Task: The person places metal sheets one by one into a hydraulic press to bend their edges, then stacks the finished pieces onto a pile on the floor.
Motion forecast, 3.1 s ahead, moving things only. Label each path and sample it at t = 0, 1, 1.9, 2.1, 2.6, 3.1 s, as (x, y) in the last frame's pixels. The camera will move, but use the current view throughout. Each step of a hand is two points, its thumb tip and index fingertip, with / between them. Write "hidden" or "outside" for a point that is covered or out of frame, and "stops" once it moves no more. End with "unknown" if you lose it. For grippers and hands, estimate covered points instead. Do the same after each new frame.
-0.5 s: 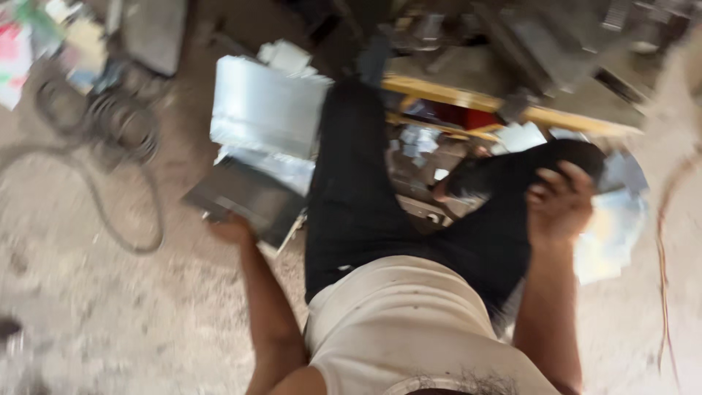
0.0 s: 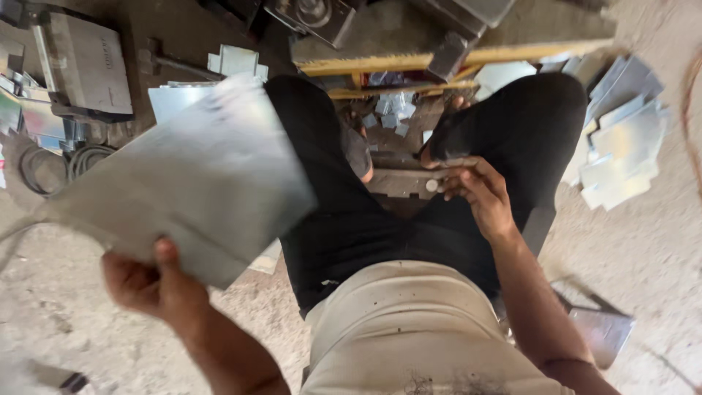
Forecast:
galvanized metal sheet: (192, 181) (440, 67) (428, 94) (427, 97) (414, 153) (431, 122)
left hand: (168, 241)/(157, 246) (443, 230)/(449, 179) (379, 150)/(421, 124) (383, 166)/(421, 127) (343, 151)/(338, 132) (391, 147)/(387, 127)
right hand: (467, 170)/(451, 162) (474, 119)/(479, 91) (461, 112)/(462, 88) (462, 109)/(462, 87) (465, 132)/(451, 116) (522, 158)/(493, 132)

